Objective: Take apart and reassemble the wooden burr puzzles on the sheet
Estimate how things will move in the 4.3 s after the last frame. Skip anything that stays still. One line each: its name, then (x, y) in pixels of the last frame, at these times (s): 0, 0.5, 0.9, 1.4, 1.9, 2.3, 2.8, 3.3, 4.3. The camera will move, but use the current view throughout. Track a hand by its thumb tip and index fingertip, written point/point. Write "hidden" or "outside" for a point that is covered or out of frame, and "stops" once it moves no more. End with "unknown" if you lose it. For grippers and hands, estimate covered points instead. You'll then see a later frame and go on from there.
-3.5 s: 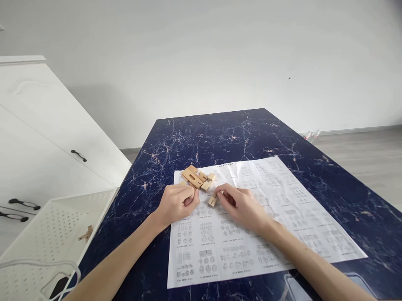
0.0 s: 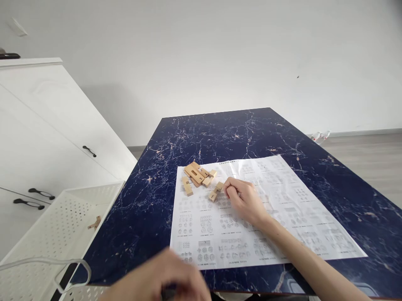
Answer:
long slotted wooden slat marked 2: (194, 174) (194, 174) (194, 174) (194, 174) (195, 176) (197, 177) (194, 182) (191, 183) (190, 185)
short pale notched wooden block: (215, 191) (214, 192) (214, 192) (214, 192) (214, 192) (214, 192) (214, 191) (213, 190) (209, 182)
left hand: (184, 255)/(190, 257) (184, 164)/(185, 168) (185, 167)/(185, 172) (183, 167)/(183, 172) (188, 172)/(191, 171) (191, 175)/(197, 172) (190, 174)/(195, 174) (198, 184)/(201, 166) (197, 185)/(198, 173)
right hand: (231, 188)/(230, 198) (232, 186)/(229, 196) (231, 186)/(227, 195) (228, 186)/(224, 195) (228, 186)/(225, 196) (227, 186)/(224, 195) (226, 186)/(223, 196) (224, 188)/(220, 197) (222, 192)/(215, 196)

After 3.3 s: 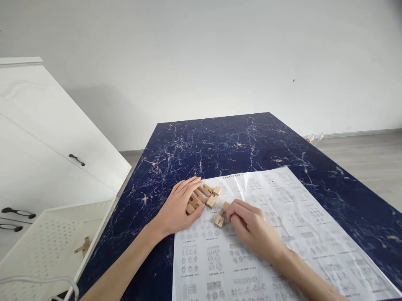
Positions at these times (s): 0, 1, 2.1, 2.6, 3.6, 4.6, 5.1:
long slotted wooden slat marked 2: (195, 201) (194, 204) (190, 205) (185, 206) (176, 203) (206, 245) (204, 234)
long notched wooden slat marked 3: (205, 190) (201, 195) (195, 198) (190, 196) (182, 198) (216, 247) (211, 227)
short pale notched wooden block: (222, 215) (218, 206) stops
short tan notched wooden block: (190, 209) (190, 211) hidden hidden hidden (175, 221) (175, 221)
left hand: (203, 205)/(205, 183) (202, 206)/(202, 191) (199, 205)/(190, 204) (193, 203)/(190, 203) (197, 199)/(181, 202) (235, 254)/(223, 251) (219, 222)/(222, 229)
right hand: (235, 213)/(231, 224) (232, 215)/(224, 221) (232, 215)/(225, 221) (232, 215)/(226, 223) (233, 216)/(227, 222) (234, 266)/(229, 248) (218, 282)/(227, 237)

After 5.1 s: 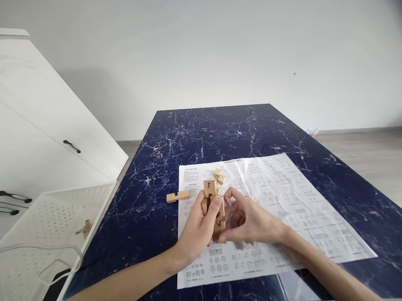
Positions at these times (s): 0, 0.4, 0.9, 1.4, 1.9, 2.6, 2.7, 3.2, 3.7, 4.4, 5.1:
long notched wooden slat marked 1: (220, 219) (227, 192) (241, 174) (239, 178) (239, 178) stops
long slotted wooden slat marked 2: (205, 209) (208, 224) (206, 231) (205, 232) (206, 231) (202, 226) (204, 224) (212, 217) (211, 215) (208, 217) (206, 220)
long notched wooden slat marked 3: (212, 203) (208, 193) (217, 194) (221, 201) (221, 200) (239, 184) (240, 183) (229, 203) (226, 201) (223, 205) (222, 209)
left hand: (222, 194)/(223, 203) (216, 188)/(221, 195) (227, 196)/(230, 194) (227, 197)/(232, 203) (227, 196)/(233, 202) (224, 202)/(228, 194) (220, 202)/(225, 193) (212, 191)/(218, 186) (212, 190)/(216, 186) (210, 189)/(214, 186) (209, 191)/(212, 190)
right hand: (219, 245)/(227, 210) (226, 202)/(229, 186) (242, 174)/(241, 171) (246, 176)/(247, 179) (244, 175)/(245, 182) (247, 173)/(249, 184) (249, 173)/(252, 184) (236, 192)/(245, 200) (234, 192)/(245, 198) (229, 200)/(250, 208) (230, 206)/(252, 215)

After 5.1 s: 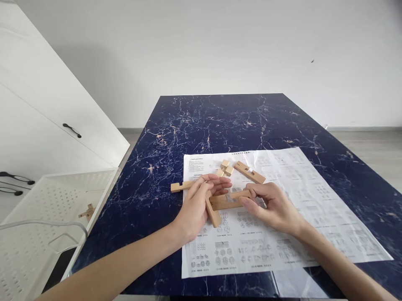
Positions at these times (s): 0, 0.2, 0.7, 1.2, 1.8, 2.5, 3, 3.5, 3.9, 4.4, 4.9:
long slotted wooden slat marked 2: (212, 211) (213, 213) (211, 212) (210, 211) (219, 181) (219, 179) (221, 181) (217, 181) (214, 185) (217, 189) (216, 184)
long notched wooden slat marked 3: (229, 201) (230, 202) (228, 201) (227, 200) (239, 178) (240, 179) (243, 181) (233, 191) (229, 196) (230, 199) (229, 196)
left hand: (217, 182)/(220, 180) (218, 183)/(222, 183) (216, 181)/(219, 184) (214, 174)/(217, 183) (221, 173)/(242, 176) (225, 176)/(240, 173) (223, 177)/(240, 177) (216, 170)/(235, 171) (217, 171)/(226, 187) (223, 175)/(231, 197) (217, 169)/(231, 190)
right hand: (238, 198)/(262, 209) (236, 200)/(261, 211) (234, 199)/(253, 212) (232, 202)/(253, 215) (249, 173)/(249, 190) (250, 179)/(244, 191) (253, 181)/(246, 193) (235, 202)/(234, 215) (228, 205)/(232, 220) (227, 207)/(236, 223) (227, 205)/(230, 219)

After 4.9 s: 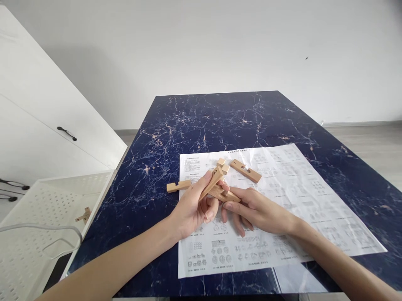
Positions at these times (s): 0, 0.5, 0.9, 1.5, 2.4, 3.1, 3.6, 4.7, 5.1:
long slotted wooden slat marked 2: (211, 184) (213, 187) (213, 186) (218, 170) (216, 173) (219, 176) (222, 178) (226, 180) (226, 180)
long notched wooden slat marked 3: (225, 195) (225, 197) (225, 199) (232, 183) (232, 185) (231, 185) (230, 186) (229, 186) (230, 183)
left hand: (212, 168)/(226, 189) (215, 173)/(226, 194) (214, 173)/(230, 193) (215, 177)/(227, 185) (216, 186)/(212, 192) (215, 188)/(211, 190) (218, 192)/(215, 193) (220, 194)/(217, 199) (223, 198)/(218, 198)
right hand: (223, 204)/(226, 218) (223, 207)/(232, 223) (223, 208)/(234, 225) (233, 188)/(228, 202) (233, 188)/(243, 206) (232, 190)/(246, 209) (230, 190)/(245, 208) (230, 190)/(243, 206) (233, 188)/(242, 205)

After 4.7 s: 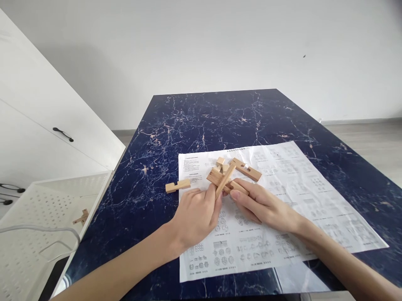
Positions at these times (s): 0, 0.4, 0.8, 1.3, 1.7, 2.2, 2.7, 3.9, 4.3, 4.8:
long notched wooden slat marked 1: (247, 171) (247, 171) (247, 171) (247, 171) (247, 171) (243, 167) (249, 160) (241, 184) stops
long slotted wooden slat marked 2: (225, 179) (225, 179) (223, 186) (224, 192) (224, 191) (216, 182) (216, 184) (220, 199) stops
long notched wooden slat marked 3: (229, 185) (230, 182) (230, 186) (233, 199) (233, 198) (226, 187) (225, 191) (233, 206) stops
left hand: (219, 194)/(217, 198) (223, 198)/(218, 197) (214, 176)/(216, 184) (221, 178)/(219, 193) (222, 178)/(219, 192) (215, 170)/(209, 188) (213, 169)/(208, 190) (223, 177)/(220, 194) stops
right hand: (230, 190)/(244, 206) (233, 187)/(242, 204) (231, 192)/(231, 207) (232, 188)/(227, 205) (234, 182)/(230, 205) (246, 167)/(250, 161) (251, 162)/(252, 169) (245, 169)/(235, 179) (242, 172)/(233, 183) (241, 170)/(231, 181)

